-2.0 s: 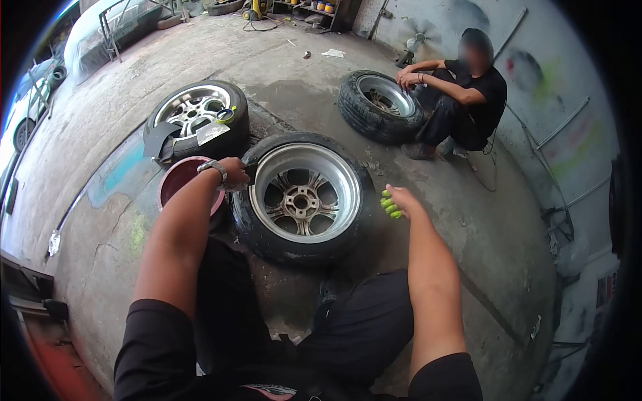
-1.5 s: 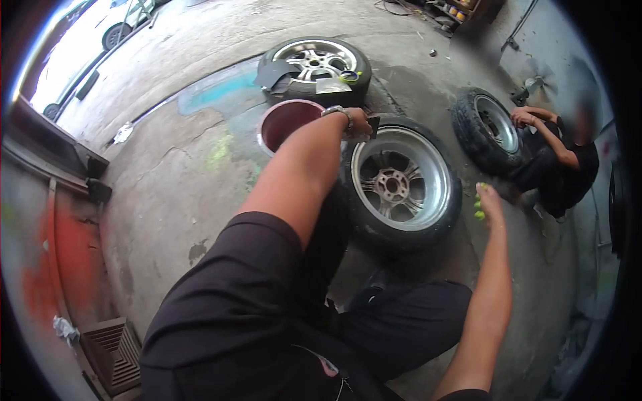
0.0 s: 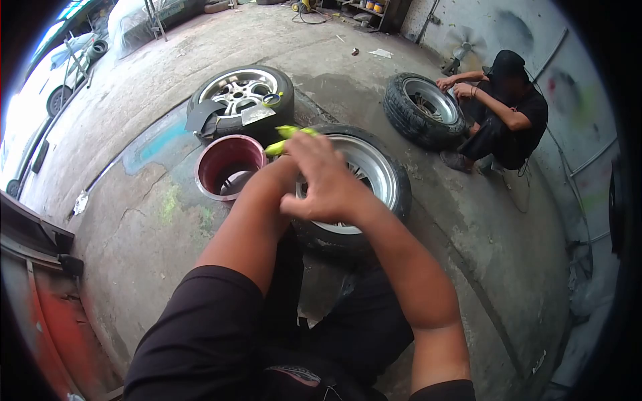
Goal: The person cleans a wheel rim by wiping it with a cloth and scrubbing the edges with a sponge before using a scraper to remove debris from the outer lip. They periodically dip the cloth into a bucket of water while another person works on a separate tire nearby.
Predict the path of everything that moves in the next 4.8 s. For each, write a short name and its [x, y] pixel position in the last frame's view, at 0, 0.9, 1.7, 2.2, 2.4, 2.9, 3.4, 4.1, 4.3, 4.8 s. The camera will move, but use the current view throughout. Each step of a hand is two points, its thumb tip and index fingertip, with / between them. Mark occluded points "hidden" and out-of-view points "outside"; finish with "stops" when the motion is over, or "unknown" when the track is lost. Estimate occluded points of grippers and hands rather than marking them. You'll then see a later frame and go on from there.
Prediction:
dark folded sandpaper cloth: hidden [288, 145] [264, 166] [294, 164] [291, 164] [287, 165] [287, 163] [289, 163] [288, 157] [287, 158]
left hand: [301, 181]/[301, 172] [281, 157]/[276, 152] [262, 171]/[256, 166] [290, 171]/[284, 165] [288, 170]/[281, 166] [284, 171]/[277, 168] [285, 170]/[277, 168] [285, 170]/[280, 166] [284, 163]/[279, 158] [283, 164]/[277, 157]
right hand: [291, 198]/[288, 145] [451, 178]/[451, 183] [437, 179]/[436, 183] [441, 166]/[442, 169] [449, 167]/[450, 170] [469, 159]/[454, 154] [442, 178]/[438, 183] [430, 179]/[429, 185] stops

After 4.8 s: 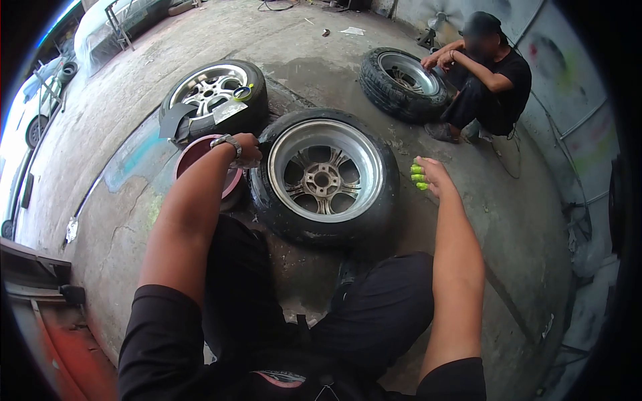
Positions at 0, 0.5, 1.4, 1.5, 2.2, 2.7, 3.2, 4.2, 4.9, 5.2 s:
dark folded sandpaper cloth: [263, 152] [265, 156] [261, 140] [262, 141] [280, 169] [315, 199] [310, 199] stops
left hand: [259, 159]/[252, 152] [259, 163]/[262, 152] [260, 151]/[258, 142] [261, 151]/[259, 141] [272, 178]/[274, 168] [313, 203]/[310, 192] [305, 209]/[309, 196] stops
right hand: [416, 157]/[415, 162] [417, 159]/[416, 164] [417, 158]/[415, 163] [417, 157]/[415, 163] [469, 130]/[465, 134] [469, 104]/[476, 111] [481, 120]/[483, 120] [388, 174]/[388, 174] [383, 174]/[383, 170] [380, 173]/[379, 167]

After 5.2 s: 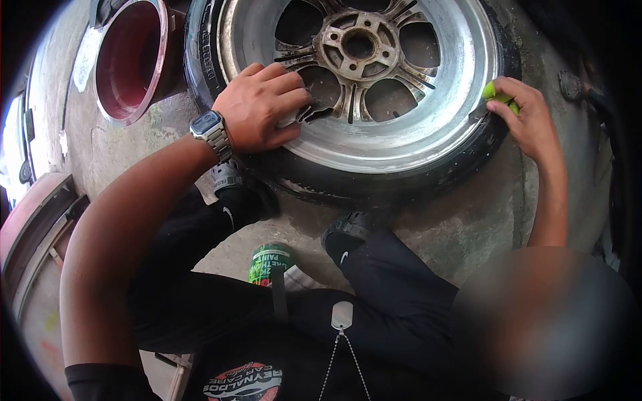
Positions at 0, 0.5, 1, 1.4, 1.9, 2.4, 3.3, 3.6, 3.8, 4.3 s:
small metal scraper blade: [478, 112] [479, 110] [478, 109] [473, 112] [478, 112] [476, 115] [480, 114] [478, 116] [482, 111] [465, 127]
right hand: [492, 105]/[494, 91] [491, 101]/[491, 87] [490, 99]/[492, 86] [483, 105]/[485, 91] [488, 104]/[490, 91] [489, 105]/[490, 91] [488, 108]/[491, 97] [491, 107]/[493, 96] [492, 106]/[496, 96] [480, 115]/[483, 104]

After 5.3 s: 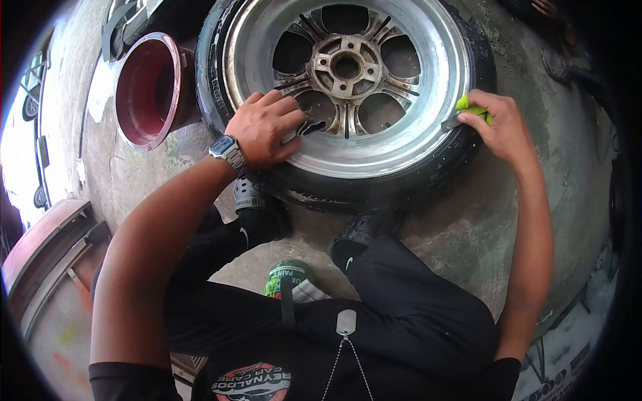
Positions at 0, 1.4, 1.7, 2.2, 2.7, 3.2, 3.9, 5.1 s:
small metal scraper blade: [450, 123] [443, 130] [440, 132] [438, 132] [434, 136] [429, 140] [441, 133] [428, 145]
right hand: [456, 118]/[461, 106] [451, 125]/[455, 114] [447, 124]/[451, 115] [446, 126]/[450, 117] [447, 125]/[450, 115] [445, 127]/[451, 116] [449, 126]/[453, 117] [438, 140]/[442, 130]

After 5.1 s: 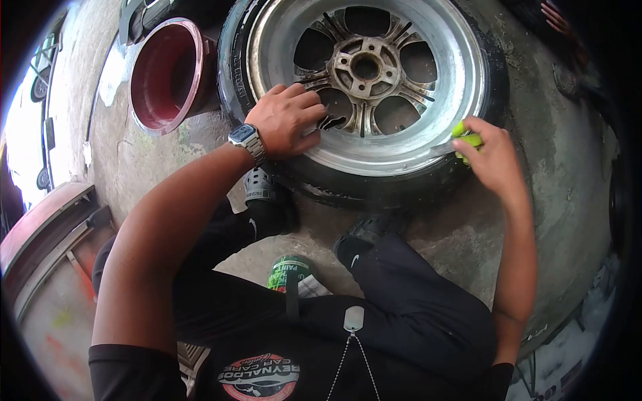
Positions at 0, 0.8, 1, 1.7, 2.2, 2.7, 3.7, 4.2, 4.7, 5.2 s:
small metal scraper blade: [442, 148] [405, 163] [432, 156] [440, 159] [413, 176] [413, 175] [410, 178] [414, 176] [406, 177] [408, 177]
right hand: [452, 145]/[456, 136] [427, 156]/[435, 148] [439, 153]/[448, 147] [453, 157]/[459, 155] [432, 178]/[442, 170] [431, 176]/[440, 168] [428, 184]/[435, 176] [430, 179]/[438, 174] [427, 178]/[435, 174] [425, 180]/[435, 176]

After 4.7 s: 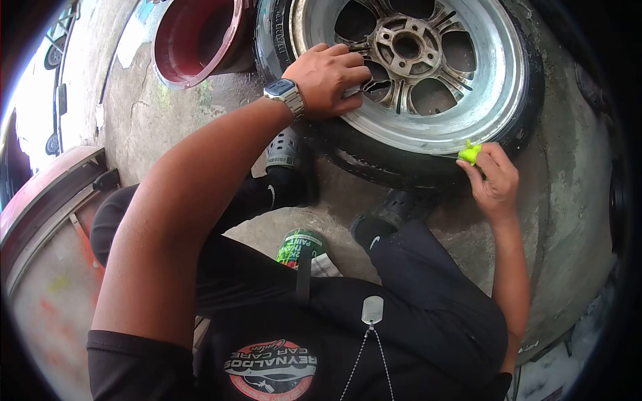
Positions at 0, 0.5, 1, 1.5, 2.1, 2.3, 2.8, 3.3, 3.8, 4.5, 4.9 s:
small metal scraper blade: [445, 156] [447, 157] [458, 146] [446, 153] [451, 148] [450, 145] [453, 142] [458, 141] [491, 130] [481, 131] [483, 131]
right hand: [466, 162]/[475, 157] [463, 163]/[474, 159] [472, 154]/[477, 146] [468, 153]/[471, 145] [468, 150]/[471, 141] [471, 148]/[473, 140] [474, 139]/[477, 131] [479, 138]/[490, 122] [504, 127]/[511, 112] stops

